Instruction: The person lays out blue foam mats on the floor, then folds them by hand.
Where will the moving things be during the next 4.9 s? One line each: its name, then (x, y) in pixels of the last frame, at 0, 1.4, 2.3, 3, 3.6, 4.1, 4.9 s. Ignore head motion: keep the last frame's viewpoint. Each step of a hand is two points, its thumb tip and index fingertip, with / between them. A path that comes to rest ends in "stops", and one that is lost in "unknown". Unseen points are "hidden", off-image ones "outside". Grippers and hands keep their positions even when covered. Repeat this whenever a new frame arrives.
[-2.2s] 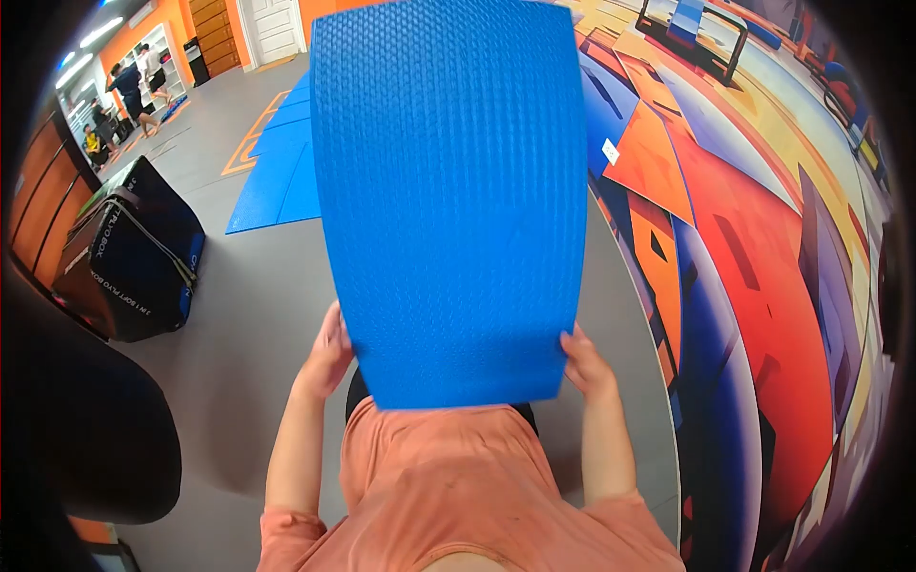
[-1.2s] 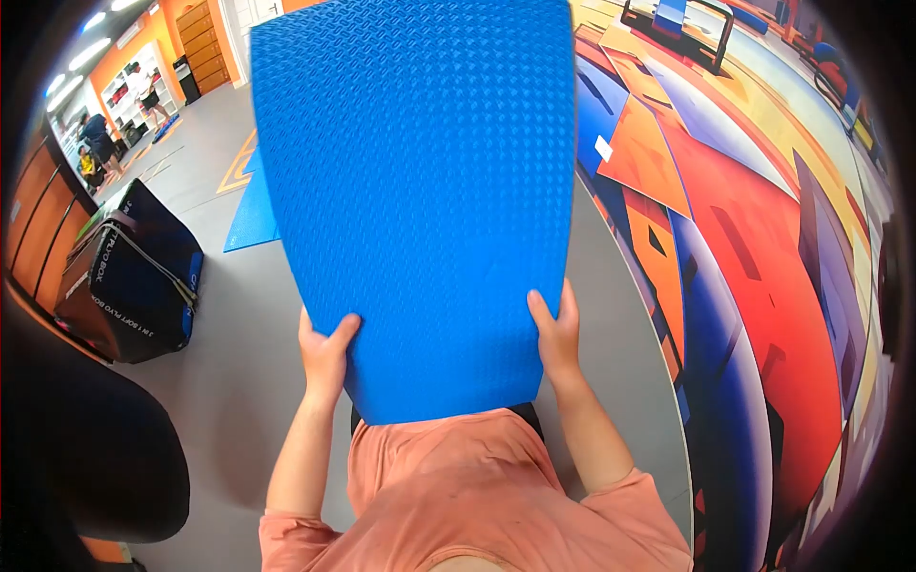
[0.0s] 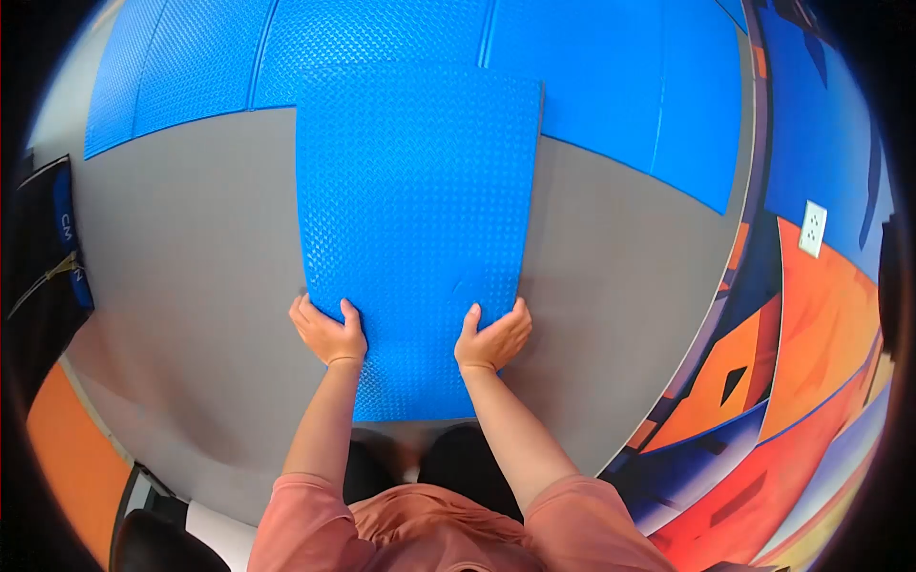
blue folding foam mat: (415, 236) (417, 247) (421, 246) (438, 472) hidden outside outside
right hand: (475, 305)/(521, 296) (476, 306)/(521, 298) (474, 307)/(521, 300) outside unknown

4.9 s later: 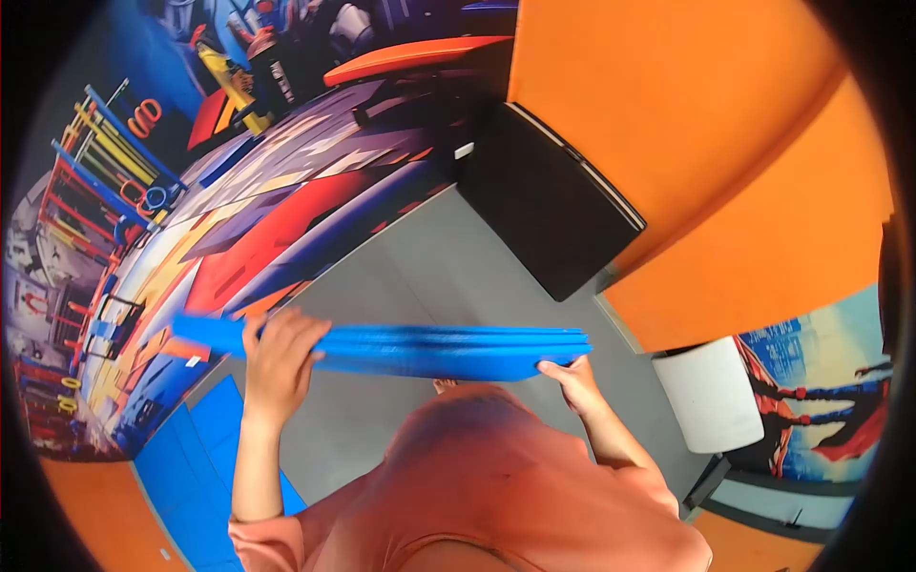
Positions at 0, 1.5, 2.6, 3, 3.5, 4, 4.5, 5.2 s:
blue folding foam mat: (408, 350) (569, 349) (499, 213) (453, 244) stops
left hand: (317, 354)/(321, 326) (547, 378)/(548, 379) (495, 296)/(490, 304) (538, 405)/(535, 412) (554, 394)/(546, 403) (538, 456)/(537, 460) (490, 485)/(492, 489) (100, 470)/(62, 448)
right hand: (533, 368)/(536, 343) (621, 324)/(617, 330) (584, 238)/(578, 236) (626, 260)/(627, 271) (582, 258)/(581, 261) (536, 307)/(535, 304) (457, 343)/(455, 341) (377, 280)/(381, 279)

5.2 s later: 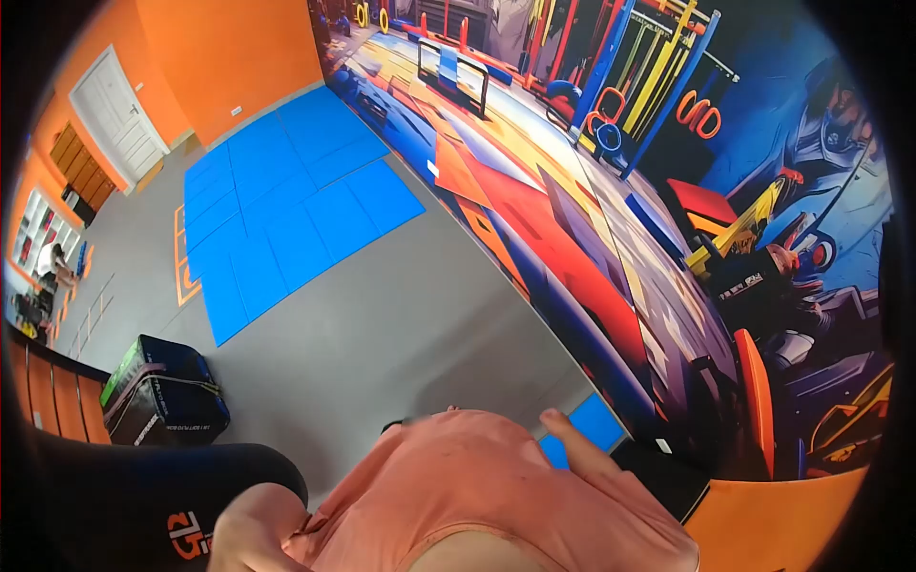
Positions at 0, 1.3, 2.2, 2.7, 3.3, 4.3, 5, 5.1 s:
right hand: (538, 415)/(539, 416) (450, 314)/(454, 318) (410, 207)/(413, 213) (401, 191)/(406, 195) (332, 198)/(343, 200) (355, 186)/(362, 178) stops

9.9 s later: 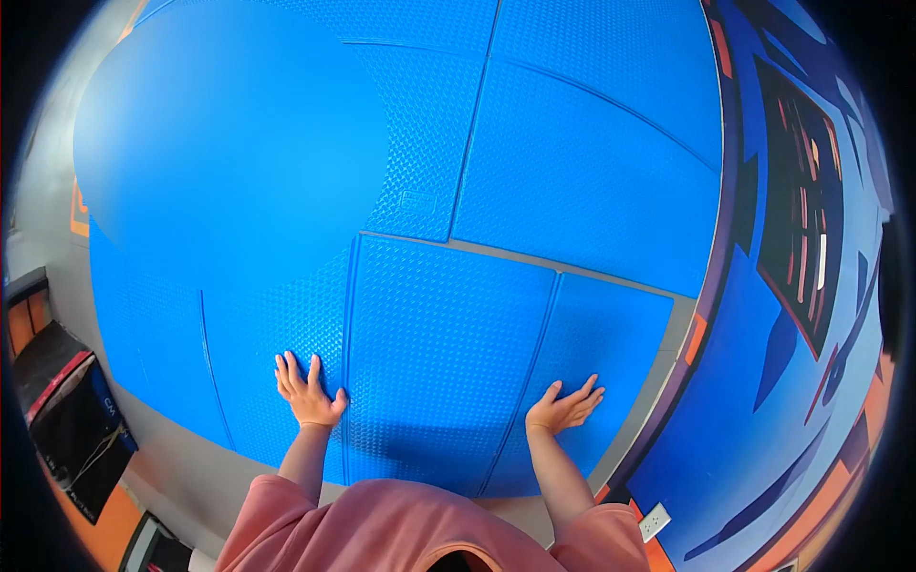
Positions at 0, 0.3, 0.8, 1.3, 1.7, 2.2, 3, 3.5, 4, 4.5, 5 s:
blue folding foam mat: (276, 329) (276, 329) (276, 329) (276, 329) (276, 329) (276, 329) (276, 329) (276, 329) (281, 334) (275, 374) (327, 512)

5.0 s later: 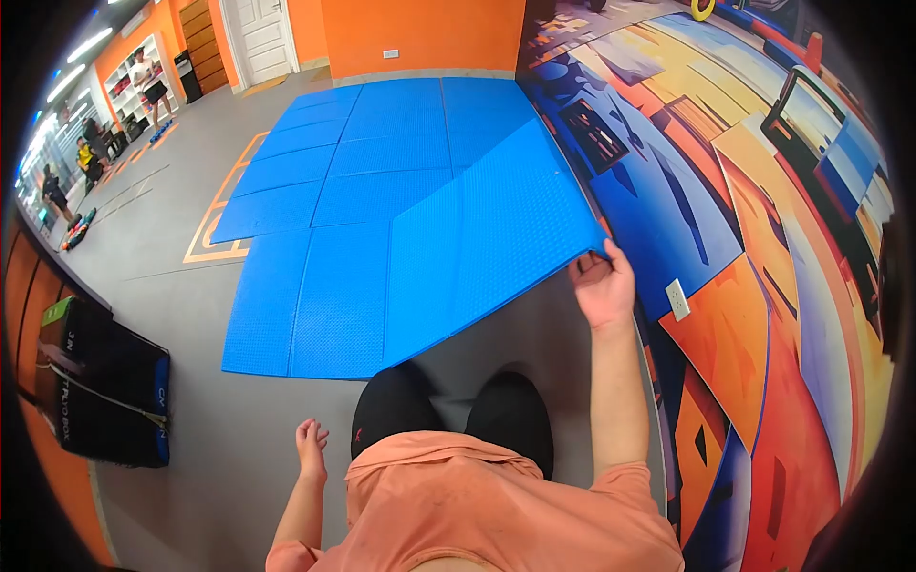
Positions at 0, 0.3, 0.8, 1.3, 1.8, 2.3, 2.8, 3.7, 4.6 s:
blue folding foam mat: (422, 279) (433, 265) (465, 310) (469, 339) (440, 337) (451, 331) (534, 345) (482, 369) (485, 363)
left hand: (312, 423)/(313, 420) (334, 396)/(331, 394) (407, 403)/(409, 388) (461, 429)/(464, 423) (353, 419)/(347, 391) (390, 414)/(386, 395) (426, 435)/(423, 408) (412, 414)/(410, 406) (446, 408)/(428, 397)
right hand: (608, 241)/(598, 233) (651, 220)/(637, 212) (680, 236)/(668, 229) (530, 323)/(516, 318) (495, 431)/(504, 402) (556, 381)/(554, 358) (664, 380)/(667, 364) (493, 459)/(488, 435) (553, 407)/(559, 408)

